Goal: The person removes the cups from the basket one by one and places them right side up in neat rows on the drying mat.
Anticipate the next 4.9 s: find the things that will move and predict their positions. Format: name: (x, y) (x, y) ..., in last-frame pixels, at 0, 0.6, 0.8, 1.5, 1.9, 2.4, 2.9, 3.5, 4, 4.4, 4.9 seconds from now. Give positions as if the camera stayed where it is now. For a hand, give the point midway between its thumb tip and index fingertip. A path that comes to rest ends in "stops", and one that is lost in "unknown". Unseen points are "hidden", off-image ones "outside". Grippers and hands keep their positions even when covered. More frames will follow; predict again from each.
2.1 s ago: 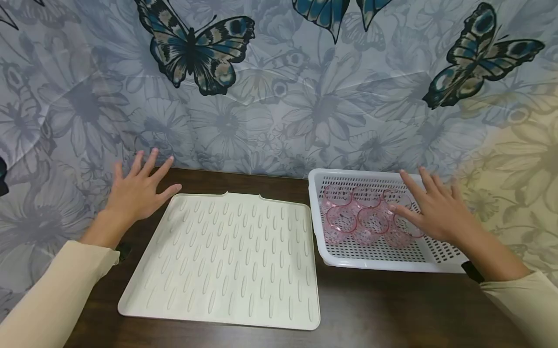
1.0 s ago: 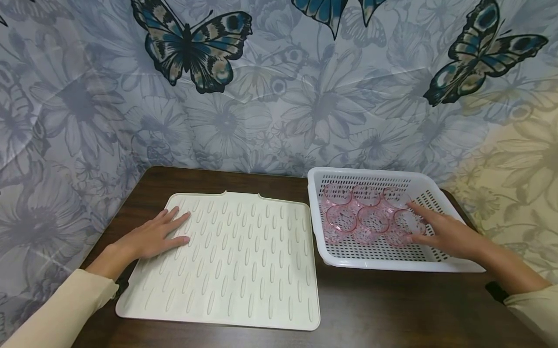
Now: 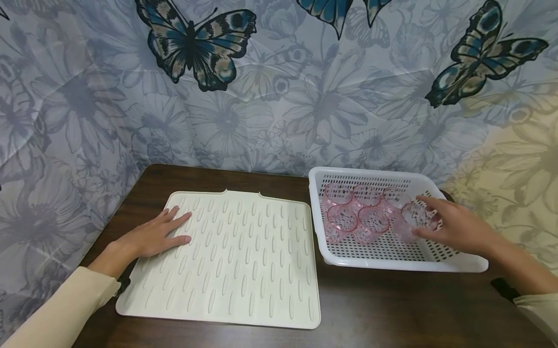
pink translucent cup: (415, 220) (401, 202) (381, 199) (323, 213) (298, 234) (287, 255) (292, 262) stops
right hand: (422, 216) (412, 199) (389, 197) (329, 212) (302, 234) (291, 254) (294, 262) (299, 263) (319, 225) (369, 188) (398, 186)

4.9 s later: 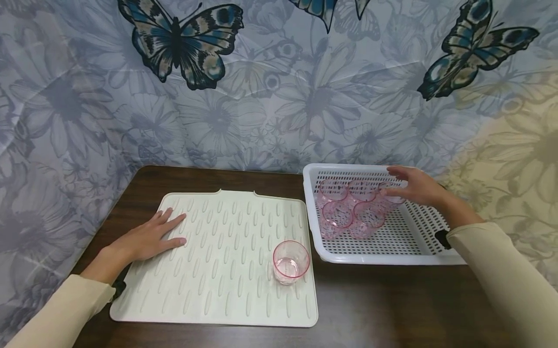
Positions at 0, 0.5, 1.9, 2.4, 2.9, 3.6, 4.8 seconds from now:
pink translucent cup: (390, 197) (390, 197) (373, 158) (329, 161) (299, 174) (284, 202) (287, 211)
right hand: (392, 181) (396, 192) (382, 151) (338, 154) (307, 168) (289, 197) (290, 205)

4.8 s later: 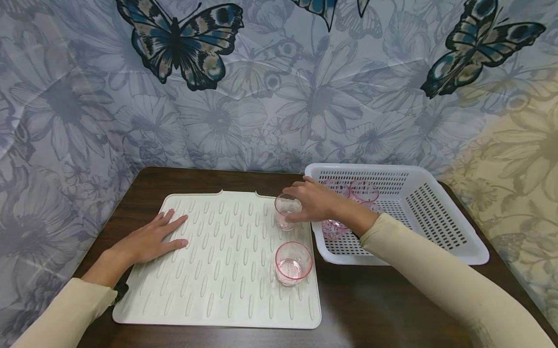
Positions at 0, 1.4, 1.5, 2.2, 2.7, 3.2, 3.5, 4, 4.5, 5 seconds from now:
pink translucent cup: (369, 220) (369, 220) (369, 220) (370, 219) (373, 198) (358, 177) (335, 176) (296, 190) (265, 219) (252, 249)
right hand: (292, 205) (381, 209) (380, 211) (376, 215) (383, 193) (367, 170) (346, 167) (304, 183) (271, 213) (256, 246)

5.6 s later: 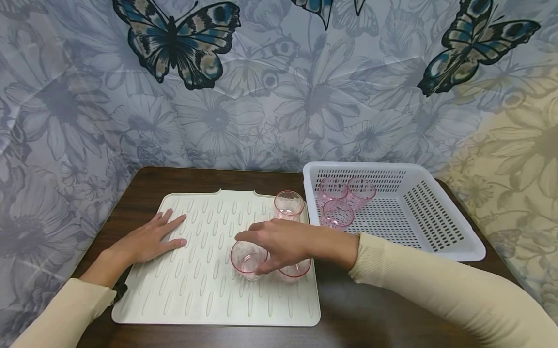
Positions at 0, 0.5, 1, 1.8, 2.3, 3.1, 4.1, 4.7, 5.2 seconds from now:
pink translucent cup: (360, 192) (360, 192) (360, 192) (360, 192) (361, 191) (357, 166) (280, 176) (258, 190) (254, 204)
right hand: (253, 256) (254, 256) (288, 212) (364, 180) (369, 188) (366, 156) (284, 164) (260, 180) (257, 196)

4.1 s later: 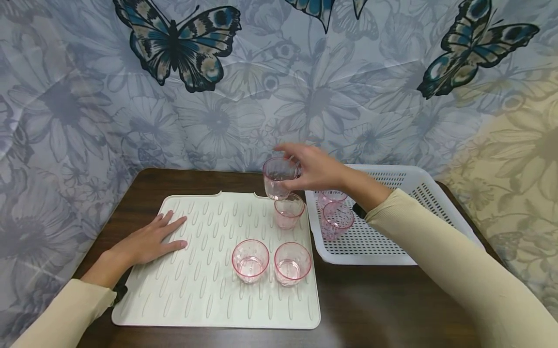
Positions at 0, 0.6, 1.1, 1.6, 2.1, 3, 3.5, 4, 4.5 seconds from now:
pink translucent cup: (280, 178) (259, 191) (254, 205) stops
right hand: (284, 166) (260, 182) (257, 198) (255, 202) (256, 204) (329, 181) (356, 207) (346, 214) (350, 208)

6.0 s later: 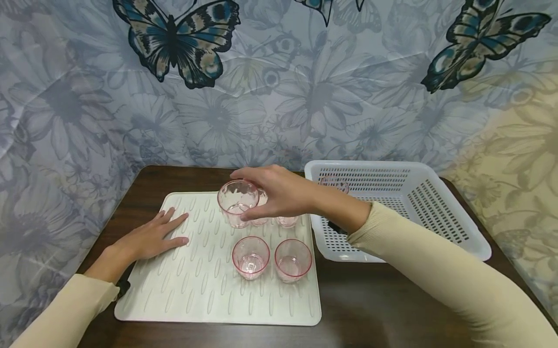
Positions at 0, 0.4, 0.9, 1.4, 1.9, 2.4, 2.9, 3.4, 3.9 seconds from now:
pink translucent cup: (238, 202) (216, 228) (205, 247) (205, 257) (209, 258) (212, 258) stops
right hand: (242, 200) (219, 225) (212, 244) (212, 255) (214, 256) (214, 256) (219, 236) (300, 179) (345, 184)

